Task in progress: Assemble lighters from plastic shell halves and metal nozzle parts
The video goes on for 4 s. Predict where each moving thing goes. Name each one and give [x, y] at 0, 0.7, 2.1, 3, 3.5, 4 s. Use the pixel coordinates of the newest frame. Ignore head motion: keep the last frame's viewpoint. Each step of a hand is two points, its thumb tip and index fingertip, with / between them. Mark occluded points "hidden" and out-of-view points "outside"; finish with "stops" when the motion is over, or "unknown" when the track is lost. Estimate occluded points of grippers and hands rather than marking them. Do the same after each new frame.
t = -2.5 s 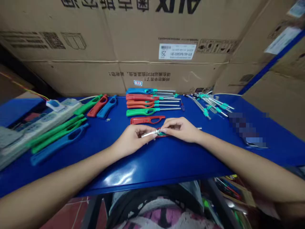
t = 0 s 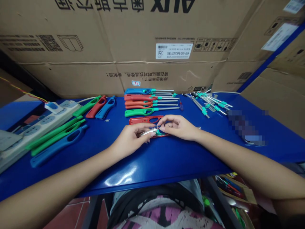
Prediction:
left hand: [156, 134]/[157, 128] [152, 137]/[151, 135] [149, 137]/[149, 137] [153, 144]/[163, 136] stops
right hand: [160, 131]/[159, 127] [162, 124]/[160, 122] [163, 139]/[152, 136] [167, 136]/[166, 136] [167, 133]/[166, 133] [171, 132]/[169, 134]

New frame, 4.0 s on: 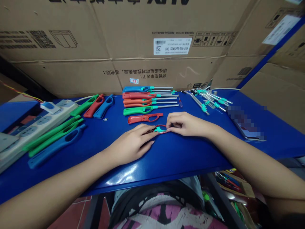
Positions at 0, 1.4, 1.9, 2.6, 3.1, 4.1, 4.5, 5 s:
red plastic shell half: [145, 118] [149, 119] [158, 115] [155, 119] stops
left hand: [152, 142]/[160, 134] [153, 140]/[163, 134] [150, 135]/[157, 129] [154, 142]/[163, 135] stops
right hand: [170, 129]/[168, 132] [168, 121]/[162, 121] [170, 116]/[171, 115] [171, 133]/[167, 134] [170, 130]/[169, 133] [170, 132]/[164, 133] [169, 133]/[161, 132] [168, 133]/[161, 132]

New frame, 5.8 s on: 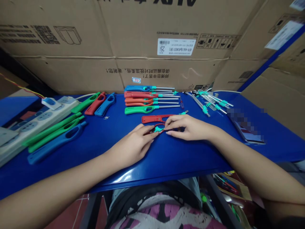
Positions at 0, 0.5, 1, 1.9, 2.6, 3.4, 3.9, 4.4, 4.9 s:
red plastic shell half: [156, 119] [157, 119] [158, 120] [157, 129] [157, 129] [157, 122] [158, 124] [152, 128] [155, 128]
left hand: [152, 141]/[161, 134] [152, 135]/[157, 129] [148, 127]/[155, 117] [148, 136]/[151, 128] [150, 135]/[151, 129] [146, 129]/[150, 123] [151, 132]/[151, 128] [149, 125]/[151, 135] [154, 135]/[155, 129]
right hand: [169, 134]/[163, 134] [172, 121]/[170, 121] [170, 115]/[171, 115] [167, 133]/[161, 125] [165, 134]/[161, 126] [168, 127]/[166, 123] [167, 126]/[167, 123] [169, 127]/[164, 125] [167, 129]/[164, 127]

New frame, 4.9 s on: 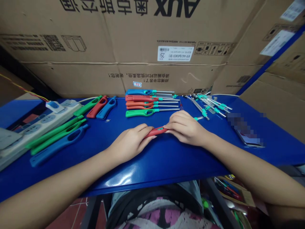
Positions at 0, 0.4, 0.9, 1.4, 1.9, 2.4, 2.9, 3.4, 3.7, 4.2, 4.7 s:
red lighter body with metal nozzle: [156, 132] [152, 125] [152, 125] [154, 129] [154, 131] [155, 132] [157, 130] [158, 134] [158, 135] [156, 138] [153, 137]
red plastic shell half: [155, 131] [151, 124] [152, 125] [153, 128] [153, 130] [154, 132] [156, 129] [157, 134] [157, 134] [155, 137] [152, 136]
small screwdriver with dark red handle: [181, 106] [181, 106] [181, 106] [181, 106] [181, 106] [181, 106] [181, 106] [184, 105] [189, 101] [132, 120] [107, 116]
left hand: [155, 138]/[155, 131] [147, 131]/[145, 128] [148, 131]/[146, 128] [151, 135]/[151, 130] [152, 136]/[152, 136] [151, 138]/[150, 135] [150, 137]/[150, 128] [151, 140]/[153, 133] [149, 141]/[155, 133] [152, 143]/[156, 140] [151, 141]/[155, 136]
right hand: [167, 132]/[164, 130] [175, 119]/[173, 111] [175, 120]/[173, 118] [169, 127]/[167, 125] [168, 128]/[166, 127] [168, 129]/[166, 129] [176, 127]/[176, 125] [185, 110]/[184, 110] [193, 106]/[189, 105] [145, 114]/[147, 115] [116, 116]/[116, 114]

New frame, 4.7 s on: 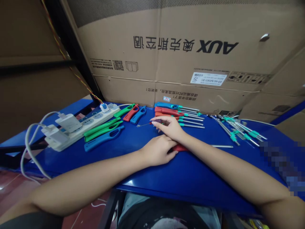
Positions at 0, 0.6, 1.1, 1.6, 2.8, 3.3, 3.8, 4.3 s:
red lighter body with metal nozzle: [180, 148] [180, 148] [184, 144] [187, 144] stops
red plastic shell half: [180, 148] [180, 147] [183, 143] [186, 143] stops
small screwdriver with dark red handle: [153, 123] [153, 118] [175, 116] [190, 115] [193, 118] [194, 118] [193, 118] [191, 123]
left hand: [177, 152]/[180, 148] [178, 152]/[183, 146] [179, 146]/[179, 139] [176, 132]/[173, 129] [177, 140]/[176, 141] [178, 140]/[176, 141] [178, 140]/[176, 141] [179, 144]/[177, 145]
right hand: [152, 123]/[150, 121] [156, 114]/[155, 114] [180, 108]/[176, 114] [193, 102]/[190, 111] [186, 108]/[188, 116] [187, 107]/[190, 116] [185, 108]/[188, 116] [181, 121]/[174, 111]

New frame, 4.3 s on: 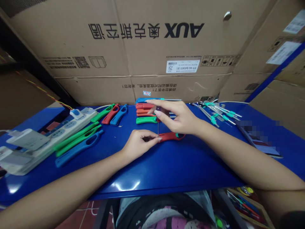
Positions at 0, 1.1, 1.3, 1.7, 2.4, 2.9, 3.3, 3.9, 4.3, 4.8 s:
red lighter body with metal nozzle: [170, 137] [170, 136] [170, 136] [170, 136] [169, 137] [168, 137] [169, 137] [169, 138] [169, 137] [163, 138]
red plastic shell half: [169, 136] [169, 136] [169, 136] [169, 136] [168, 136] [167, 137] [168, 137] [168, 137] [168, 136] [162, 138]
small screwdriver with dark red handle: [158, 117] [159, 119] [160, 119] [159, 120] [160, 123] [158, 125] [159, 126] [159, 126] [158, 121] [159, 130]
right hand: [155, 116]/[147, 107] [155, 119]/[155, 116] [154, 118]/[155, 116] [154, 121]/[154, 117] [158, 119]/[148, 119] [158, 120]/[144, 116] [157, 121]/[153, 117] [157, 119]/[163, 120] [155, 119]/[156, 119] [153, 120]/[157, 123]

